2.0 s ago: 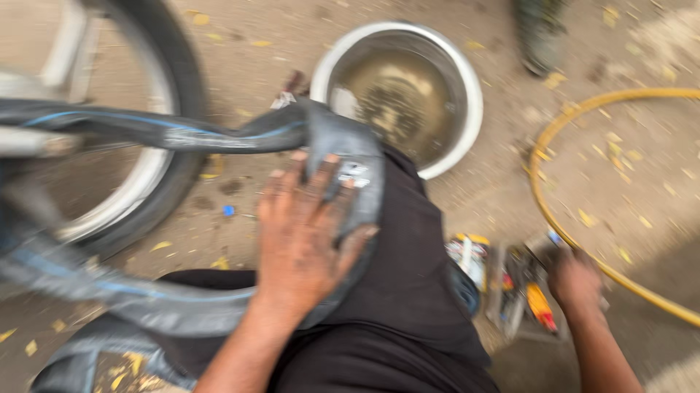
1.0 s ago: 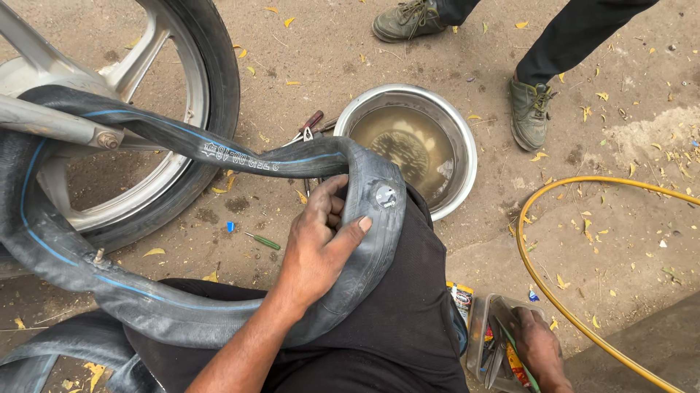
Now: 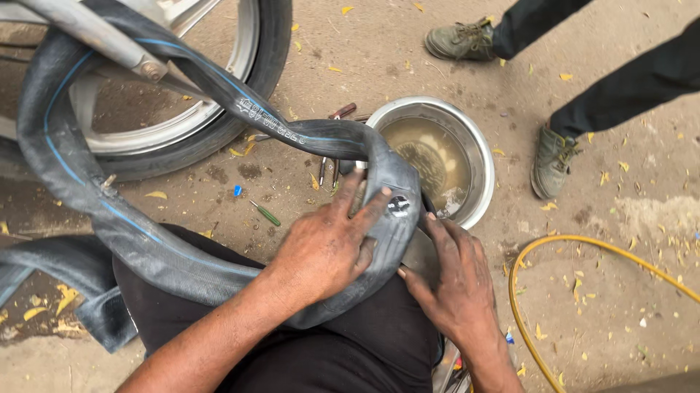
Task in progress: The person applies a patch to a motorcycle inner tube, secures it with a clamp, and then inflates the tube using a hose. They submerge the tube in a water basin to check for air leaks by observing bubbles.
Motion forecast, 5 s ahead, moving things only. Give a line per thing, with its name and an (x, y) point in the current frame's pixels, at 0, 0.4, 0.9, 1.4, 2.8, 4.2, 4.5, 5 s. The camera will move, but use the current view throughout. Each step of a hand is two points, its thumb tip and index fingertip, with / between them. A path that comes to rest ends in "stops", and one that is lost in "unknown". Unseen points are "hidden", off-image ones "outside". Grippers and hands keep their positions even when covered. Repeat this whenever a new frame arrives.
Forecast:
black inner tube with blue stripe: (392, 202) (410, 210) (410, 210) (410, 210) (410, 210) (410, 210) (410, 210) (405, 223)
flat rectangular metal plate: (420, 257) (437, 259) (437, 259) (437, 259) (437, 259) (437, 259) (437, 259) (439, 275)
red-handled tire lever: (341, 114) (341, 114) (341, 114) (341, 114) (337, 110) (249, 165) (387, 238) (511, 274)
brown-handled tire lever: (355, 119) (355, 119) (355, 119) (311, 136) (287, 161) stops
left hand: (371, 250)/(383, 191) (289, 185)/(283, 177) (290, 135)/(283, 130) (283, 162)/(279, 156) (348, 138)/(328, 118) (257, 171)/(266, 171) (337, 266)/(336, 252) (409, 237)/(409, 159)
right hand: (410, 280)/(435, 224) (477, 260)/(489, 223) (477, 289)/(482, 279) (458, 262)/(463, 251) (480, 300)/(481, 301) (537, 245)/(535, 242) (449, 291)/(470, 253) (484, 281)/(492, 270)

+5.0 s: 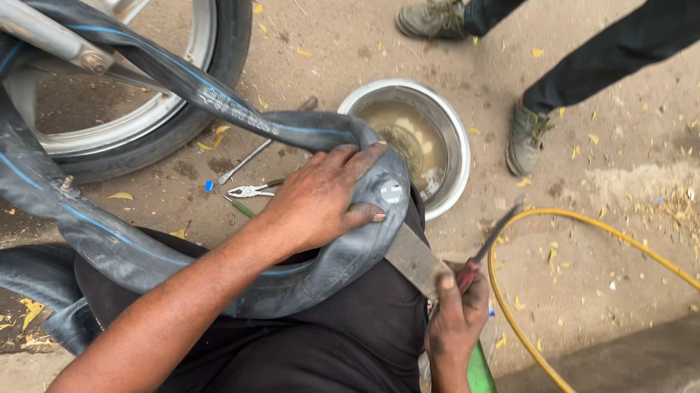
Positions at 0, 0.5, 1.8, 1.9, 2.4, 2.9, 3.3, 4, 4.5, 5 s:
black inner tube with blue stripe: (377, 207) (378, 207) (386, 212) (390, 215) stops
flat rectangular metal plate: (413, 258) (436, 203) stops
red-handled tire lever: (483, 251) (500, 186) (462, 235) (458, 235) (442, 233) (440, 233) (439, 234) (547, 186) (450, 215) hidden
left hand: (379, 222)/(375, 142) (371, 246)/(390, 181) (376, 240)/(381, 155) (378, 245)/(383, 161) (380, 244)/(381, 147) (381, 247)/(379, 142) (378, 248)/(375, 148) (371, 249)/(369, 159) (377, 250)/(378, 161) (374, 259)/(376, 171)
right hand: (457, 260)/(465, 249) (489, 223)/(490, 223) (494, 276)/(502, 258) (626, 298)/(623, 274) (491, 259)/(500, 249) (532, 267)/(535, 265) (483, 257)/(492, 260) (544, 258)/(548, 276) (491, 272)/(495, 266) (556, 305)/(530, 300)

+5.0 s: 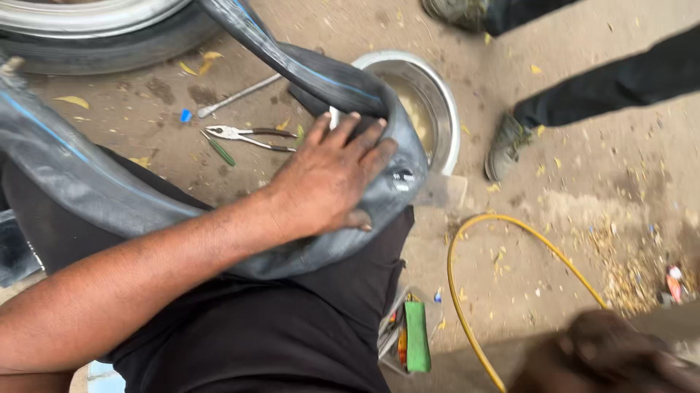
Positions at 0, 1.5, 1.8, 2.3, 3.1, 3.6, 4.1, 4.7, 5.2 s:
black inner tube with blue stripe: (388, 191) (392, 189) (390, 187) (76, 17) (248, 268) (196, 261) (184, 268) (169, 269) outside
flat rectangular metal plate: (440, 191) (440, 191) (378, 163) (557, 345) hidden hidden hidden hidden hidden
red-handled tire lever: hidden (535, 218) (446, 137) hidden hidden hidden hidden hidden hidden
metal pliers: (245, 135) (245, 135) (245, 135) (245, 135) (245, 135) (245, 135) (240, 135) (211, 141) (185, 147)
left hand: (366, 231)/(392, 142) (371, 239)/(368, 146) (342, 239)/(332, 185) outside (223, 291)/(231, 245) (47, 250)/outside (72, 233)/outside outside outside
right hand: (525, 303)/(503, 296) (498, 218)/(500, 214) (443, 174)/(443, 171) (533, 314)/(536, 328) (319, 79)/(326, 62) (206, 115)/(202, 113) (209, 109)/(218, 103) (193, 156)/(197, 157) (178, 159)/(181, 163)

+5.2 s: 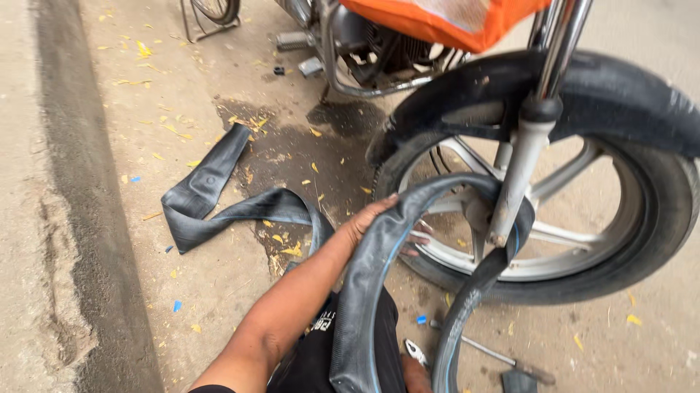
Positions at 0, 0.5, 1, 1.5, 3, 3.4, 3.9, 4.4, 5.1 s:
black inner tube with blue stripe: (366, 273) (391, 230) (412, 212) (409, 253) (415, 263) (418, 290) (407, 301) (403, 313) (396, 310)
green-handled valve tool: hidden hidden hidden hidden hidden (476, 351) (452, 344) (458, 363) outside
metal pliers: (416, 354) (431, 326) hidden hidden hidden hidden outside stops
left hand: (396, 190)/(428, 210) (409, 166)/(442, 179) (349, 275)/(381, 273) (411, 311)/(458, 306) (448, 308)/(464, 316) (439, 321)/(460, 327) (424, 334)/(458, 336) (409, 333)/(452, 334) (392, 322)/(423, 343)
right hand: (391, 347)/(387, 349) (411, 317)/(406, 314) (437, 302)/(434, 295) (453, 319)/(455, 307) (471, 312)/(467, 314) (476, 337)/(469, 331) (450, 354)/(448, 348) (490, 354)/(485, 353) outside/(494, 386)

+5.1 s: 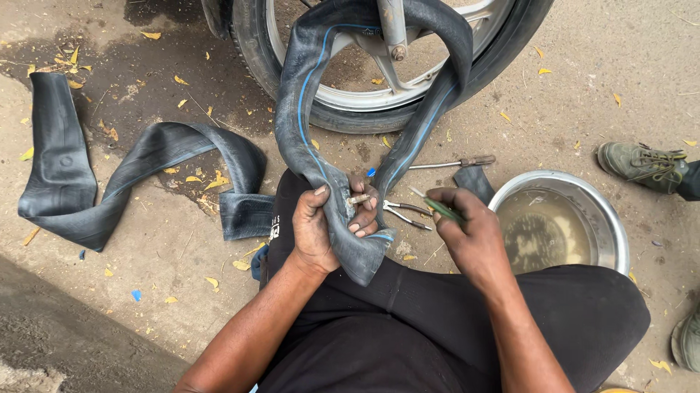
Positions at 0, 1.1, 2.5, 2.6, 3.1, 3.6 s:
black inner tube with blue stripe: (317, 175) (327, 170) (326, 167) (322, 164) (323, 163) (318, 159)
left hand: (319, 188)/(357, 190) (348, 195)/(380, 197) stops
right hand: (441, 210)/(435, 189) (436, 228)/(421, 209) (468, 196)/(456, 187) (465, 196)/(458, 189) (467, 194)/(460, 194) (453, 200)/(454, 209)

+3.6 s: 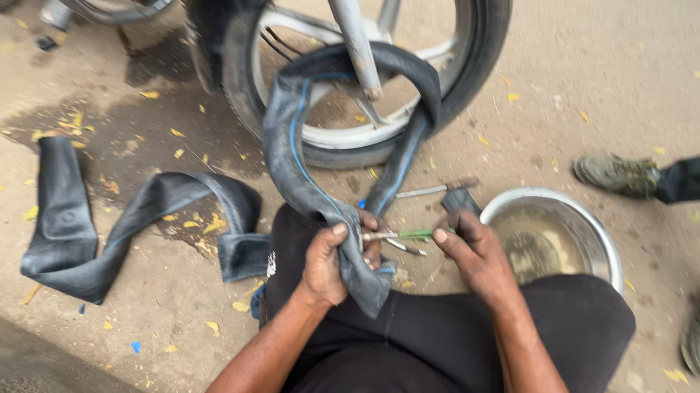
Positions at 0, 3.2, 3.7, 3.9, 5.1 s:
black inner tube with blue stripe: (306, 199) (318, 173) (258, 160) (264, 150) (303, 154)
green-handled valve tool: (413, 234) hidden (384, 259) (384, 259) hidden
left hand: (338, 229)/(371, 227) (384, 190)/(396, 176) (312, 149)/(319, 134) (327, 144)/(329, 130) (380, 162)/(381, 152)
right hand: (435, 227)/(439, 235) outside (398, 111)/(410, 101) (431, 115)/(447, 110) (369, 139)/(371, 159)

